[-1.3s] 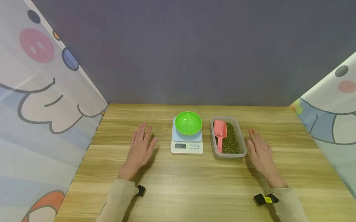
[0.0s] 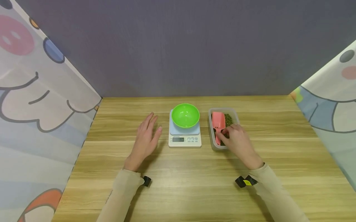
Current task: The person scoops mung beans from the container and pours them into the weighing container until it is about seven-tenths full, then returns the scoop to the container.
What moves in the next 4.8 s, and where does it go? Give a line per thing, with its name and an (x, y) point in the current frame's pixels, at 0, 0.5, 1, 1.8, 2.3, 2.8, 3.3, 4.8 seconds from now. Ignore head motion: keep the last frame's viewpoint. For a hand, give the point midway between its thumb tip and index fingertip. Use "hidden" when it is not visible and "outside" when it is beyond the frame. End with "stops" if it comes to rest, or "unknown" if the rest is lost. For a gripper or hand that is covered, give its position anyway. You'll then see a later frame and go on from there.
pink plastic scoop: (219, 123) (218, 123) (221, 123) (234, 128) (228, 133) (228, 133) (230, 132) (215, 114)
right hand: (222, 138) (222, 137) (231, 127) (245, 129) (238, 132) (238, 134) (242, 134) (227, 115)

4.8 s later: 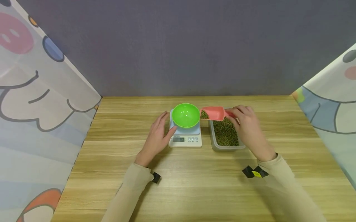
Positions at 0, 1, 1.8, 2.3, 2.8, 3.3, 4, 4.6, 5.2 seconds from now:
pink plastic scoop: (216, 113) (204, 111) (211, 114) (224, 118) (231, 122) (234, 128) (232, 135) stops
left hand: (171, 120) (175, 119) (175, 121) (173, 122) (171, 125) (170, 127) stops
right hand: (228, 115) (218, 111) (223, 114) (237, 118) (245, 123) (250, 128) (243, 135) (239, 135) (240, 136)

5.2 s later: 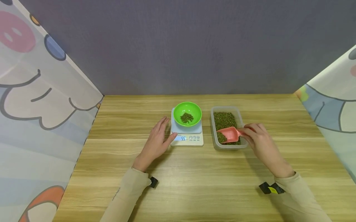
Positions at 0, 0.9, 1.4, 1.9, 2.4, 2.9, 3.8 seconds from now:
pink plastic scoop: (231, 134) (234, 132) (234, 132) (235, 127) (227, 116) (209, 112) (203, 110)
right hand: (242, 135) (247, 135) (247, 134) (249, 130) (240, 118) (221, 112) (216, 108)

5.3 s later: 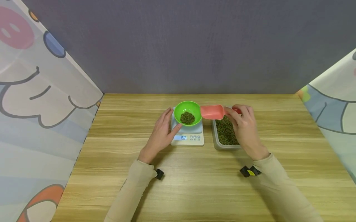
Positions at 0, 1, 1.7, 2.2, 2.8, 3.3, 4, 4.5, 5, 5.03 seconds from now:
pink plastic scoop: (216, 112) (231, 117) (237, 121) (237, 123) (231, 125) (230, 126) (231, 127) (233, 126) (234, 124) (234, 124)
right hand: (228, 112) (244, 118) (250, 122) (254, 122) (244, 125) (242, 127) (244, 128) (247, 128) stops

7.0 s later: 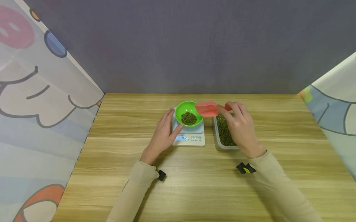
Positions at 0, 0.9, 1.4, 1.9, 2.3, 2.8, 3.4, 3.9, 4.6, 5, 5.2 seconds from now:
pink plastic scoop: (210, 109) (231, 115) (236, 118) (240, 120) (238, 122) (235, 123) stops
right hand: (227, 108) (245, 117) (252, 118) (257, 119) (254, 121) (248, 122) (243, 123) (242, 125) (246, 127) (248, 127) (248, 127)

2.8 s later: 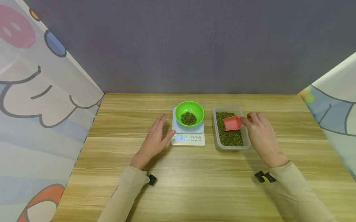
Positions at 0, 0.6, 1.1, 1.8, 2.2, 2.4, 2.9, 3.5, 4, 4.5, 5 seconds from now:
pink plastic scoop: (235, 123) (232, 124) (232, 125) (233, 125) (234, 126) (234, 125) (235, 123) (227, 115) (214, 111) (209, 110) (209, 109)
right hand: (248, 122) (243, 123) (243, 125) (246, 127) (248, 127) (249, 127) (250, 125) (241, 115) (226, 112) (225, 109) (225, 108)

